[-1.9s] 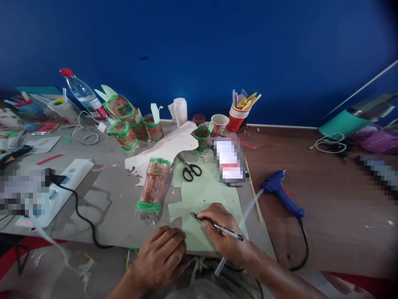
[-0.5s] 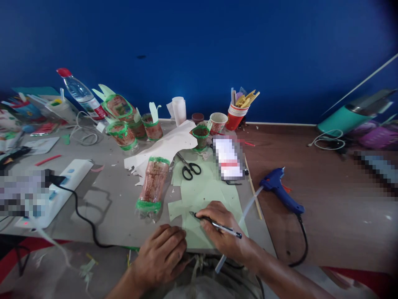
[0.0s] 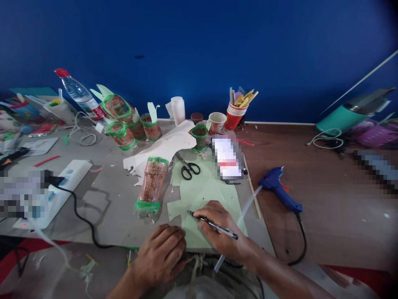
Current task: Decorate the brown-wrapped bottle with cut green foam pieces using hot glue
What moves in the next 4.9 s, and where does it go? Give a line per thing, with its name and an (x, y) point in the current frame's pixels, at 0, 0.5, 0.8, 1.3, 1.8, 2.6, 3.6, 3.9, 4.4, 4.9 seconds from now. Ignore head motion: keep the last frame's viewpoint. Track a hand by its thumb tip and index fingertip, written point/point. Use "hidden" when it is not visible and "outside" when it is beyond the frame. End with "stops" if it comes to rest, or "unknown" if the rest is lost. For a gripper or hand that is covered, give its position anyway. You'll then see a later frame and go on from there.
black ballpoint pen: (213, 224) (212, 225) (212, 225) (211, 225) (213, 226) (213, 229) (213, 233) (213, 234) (217, 225) (216, 225)
right hand: (200, 220)/(194, 221) (198, 221)/(192, 222) (198, 221)/(192, 222) (198, 221)/(192, 222) (199, 221)/(193, 223) (200, 226)/(194, 229) (200, 230)/(193, 235) (200, 231)/(193, 236) (205, 219)/(198, 222) (203, 220)/(196, 221)

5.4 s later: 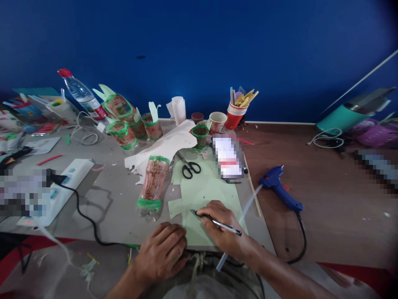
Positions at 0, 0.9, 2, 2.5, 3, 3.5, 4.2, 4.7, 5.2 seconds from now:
right hand: (204, 217)/(197, 218) (204, 217)/(198, 219) (202, 225)/(197, 233) (205, 216)/(198, 216) (204, 216)/(198, 217) (204, 216)/(198, 218) (204, 219)/(199, 225) (203, 224)/(198, 231) (207, 217)/(200, 221)

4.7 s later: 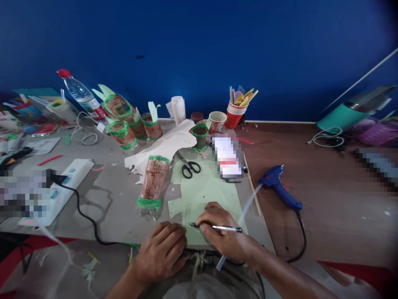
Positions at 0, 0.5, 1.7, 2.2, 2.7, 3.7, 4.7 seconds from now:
black ballpoint pen: (216, 228) (220, 222) (223, 216) (221, 217) (221, 216) (221, 216) (222, 221)
left hand: (186, 252)/(188, 241) (186, 251)/(188, 241) (185, 250)/(188, 240) (185, 248)/(188, 240) (185, 245)/(188, 241) (189, 244)/(188, 239) (189, 244)/(187, 238)
right hand: (203, 223)/(198, 231) (207, 217)/(200, 220) (210, 212)/(203, 213) (209, 213)/(202, 214) (209, 213)/(202, 215) (209, 213)/(204, 213) (208, 217)/(200, 211)

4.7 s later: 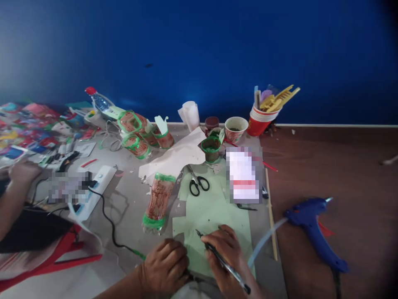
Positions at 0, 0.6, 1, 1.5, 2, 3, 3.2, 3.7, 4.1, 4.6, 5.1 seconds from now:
black ballpoint pen: (222, 261) (221, 258) (222, 256) (228, 258) (230, 254) (228, 253) (227, 256) (258, 255) (223, 277) (237, 257) (237, 247)
light green foam sheet with notched edge: (204, 226) (204, 226) (204, 226) (203, 227) (201, 230) (199, 234) (199, 234) (171, 272) (167, 262) (205, 245) (204, 251)
left hand: (186, 273)/(187, 262) (185, 270)/(187, 263) (180, 275)/(185, 266) (173, 248)/(187, 235) (175, 248)/(186, 235) (180, 246)/(185, 231) (179, 245)/(186, 236) (163, 236)/(163, 234) (158, 239)/(156, 225) (180, 228)/(183, 215) (187, 249)/(197, 236)
right hand: (208, 250)/(200, 242) (209, 248)/(201, 243) (210, 247)/(202, 243) (214, 247)/(206, 243) (216, 243)/(209, 236) (216, 243)/(209, 234) (215, 245)/(208, 235) (251, 247)/(242, 223) (209, 289)/(208, 256) (222, 255)/(226, 222) (225, 234)/(219, 219)

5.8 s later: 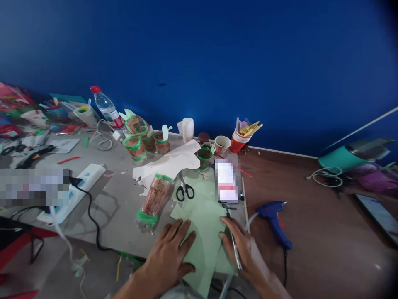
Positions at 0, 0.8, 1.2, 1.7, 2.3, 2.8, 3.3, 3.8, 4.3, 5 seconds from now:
black ballpoint pen: (233, 238) (206, 219) (204, 218) (203, 218) (202, 220) (203, 220) (203, 220) (207, 223) stops
left hand: (189, 269)/(196, 234) (195, 263)/(201, 231) (192, 258)/(198, 233) (198, 254)/(196, 235) (197, 254)/(196, 235) (197, 254)/(196, 235) (196, 254)/(196, 234) (196, 255)/(195, 235) (196, 254)/(196, 241) (195, 256)/(195, 245)
right hand: (224, 233)/(219, 219) (197, 212)/(191, 208) (196, 213)/(189, 209) (194, 213)/(189, 209) (194, 215)/(188, 210) (194, 215)/(188, 210) (194, 214)/(188, 210) (196, 218)/(191, 217) (195, 220)/(190, 221) (195, 220)/(189, 221)

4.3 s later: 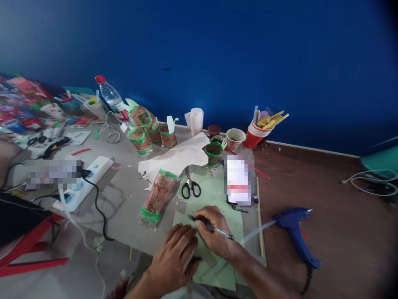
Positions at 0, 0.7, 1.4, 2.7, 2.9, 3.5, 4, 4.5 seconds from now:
left hand: (199, 257)/(199, 243) (198, 260)/(199, 247) (189, 268)/(196, 261) (201, 262)/(199, 243) stops
right hand: (199, 221)/(193, 222) (199, 221)/(193, 221) (200, 222)/(195, 222) (205, 217)/(200, 207) (204, 217)/(197, 209) stops

